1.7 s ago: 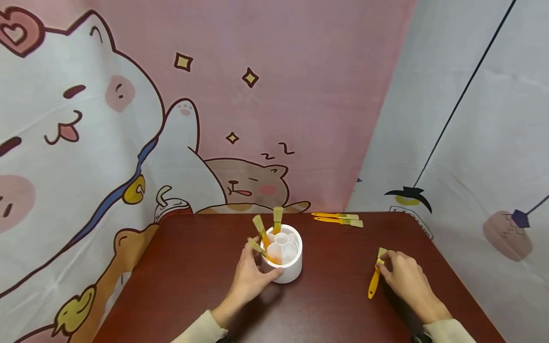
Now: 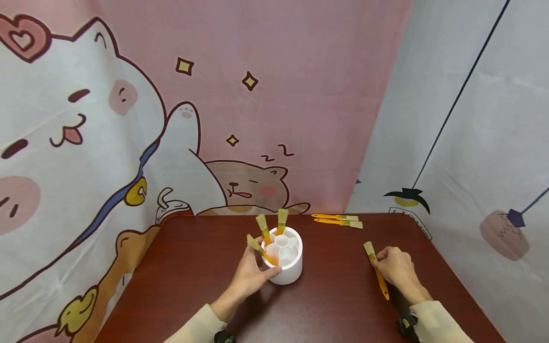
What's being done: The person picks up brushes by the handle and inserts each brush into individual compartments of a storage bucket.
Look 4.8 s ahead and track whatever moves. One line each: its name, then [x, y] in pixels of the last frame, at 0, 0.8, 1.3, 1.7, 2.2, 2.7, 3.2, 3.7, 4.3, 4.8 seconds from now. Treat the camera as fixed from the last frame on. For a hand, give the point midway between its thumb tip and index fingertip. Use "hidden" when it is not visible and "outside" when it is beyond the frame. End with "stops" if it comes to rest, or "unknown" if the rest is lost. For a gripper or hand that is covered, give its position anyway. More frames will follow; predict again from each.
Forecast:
yellow-handled brush: [377, 271] [371, 266] [367, 260] [361, 259] [353, 255] [346, 251] [339, 249] [331, 245] [319, 243] [312, 241]
right hand: [382, 263] [374, 256] [368, 254] [362, 254] [357, 251] [351, 249] [346, 246] [338, 243] [328, 242] [320, 241]

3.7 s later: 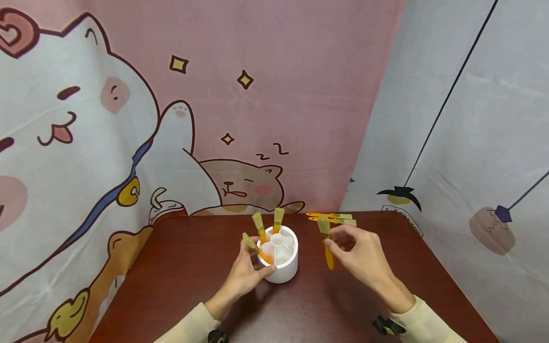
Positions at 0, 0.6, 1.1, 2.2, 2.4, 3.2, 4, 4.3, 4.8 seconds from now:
yellow-handled brush: [327, 243] [315, 241] [308, 239] [294, 237] [292, 238] [285, 243] [281, 252] [279, 254] [278, 258]
right hand: [334, 241] [324, 240] [316, 239] [301, 238] [299, 239] [292, 244] [288, 253] [288, 256] [288, 262]

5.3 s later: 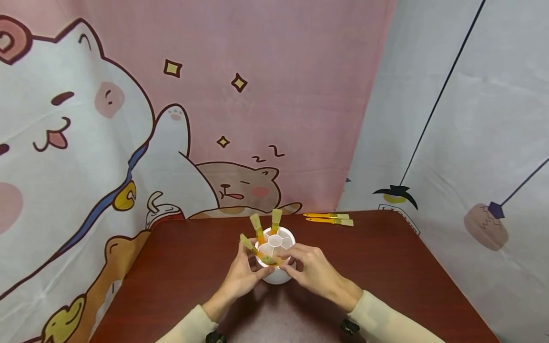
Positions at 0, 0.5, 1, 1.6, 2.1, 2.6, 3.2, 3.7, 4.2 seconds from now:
yellow-handled brush: [273, 261] [271, 260] [271, 260] [269, 261] [267, 260] [264, 259] [262, 258] stops
right hand: [285, 264] [294, 256] [306, 244] [319, 237] [327, 234] [330, 232] [332, 228] stops

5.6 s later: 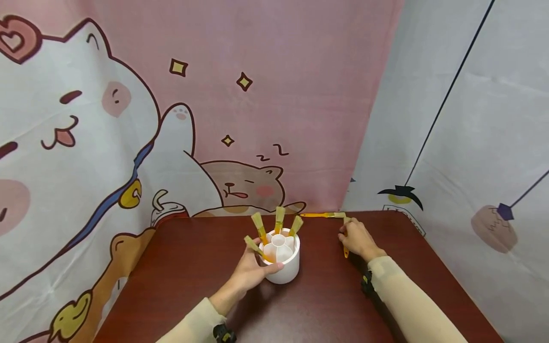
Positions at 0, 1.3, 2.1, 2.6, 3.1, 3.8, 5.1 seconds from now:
yellow-handled brush: [346, 238] [351, 239] [345, 237] [341, 238] [336, 237] [330, 235] [308, 233]
right hand: [346, 236] [356, 237] [346, 235] [341, 233] [337, 233] [332, 231] [312, 233]

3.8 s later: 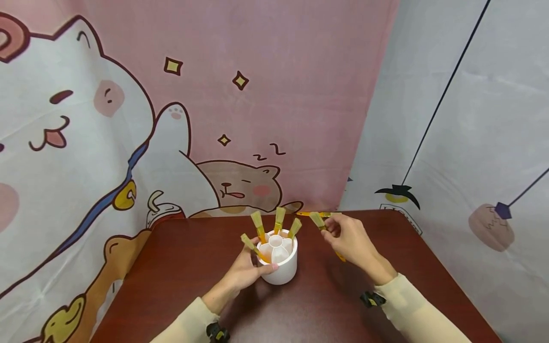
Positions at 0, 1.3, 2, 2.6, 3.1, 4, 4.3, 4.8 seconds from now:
yellow-handled brush: [328, 235] [305, 234] [291, 235] [283, 237] [279, 242] [278, 251] [277, 254] [277, 257]
right hand: [330, 231] [309, 234] [294, 235] [288, 240] [285, 244] [285, 253] [285, 254] [285, 259]

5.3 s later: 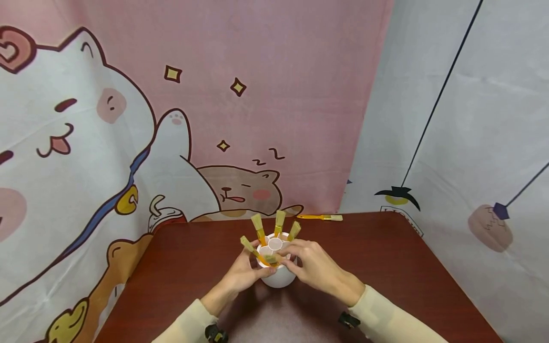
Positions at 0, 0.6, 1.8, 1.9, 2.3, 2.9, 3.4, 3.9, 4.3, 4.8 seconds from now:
yellow-handled brush: [255, 252] [255, 252] [252, 244] [252, 243] [254, 240] stops
yellow-handled brush: [320, 217] [320, 217] [320, 217] [320, 217] [320, 217] [320, 217] [319, 217] [322, 228] [330, 229] [331, 232]
right hand: [285, 259] [309, 238] [331, 224] [331, 224] [330, 224] [328, 226] [327, 227] [327, 228] [331, 233] [334, 232]

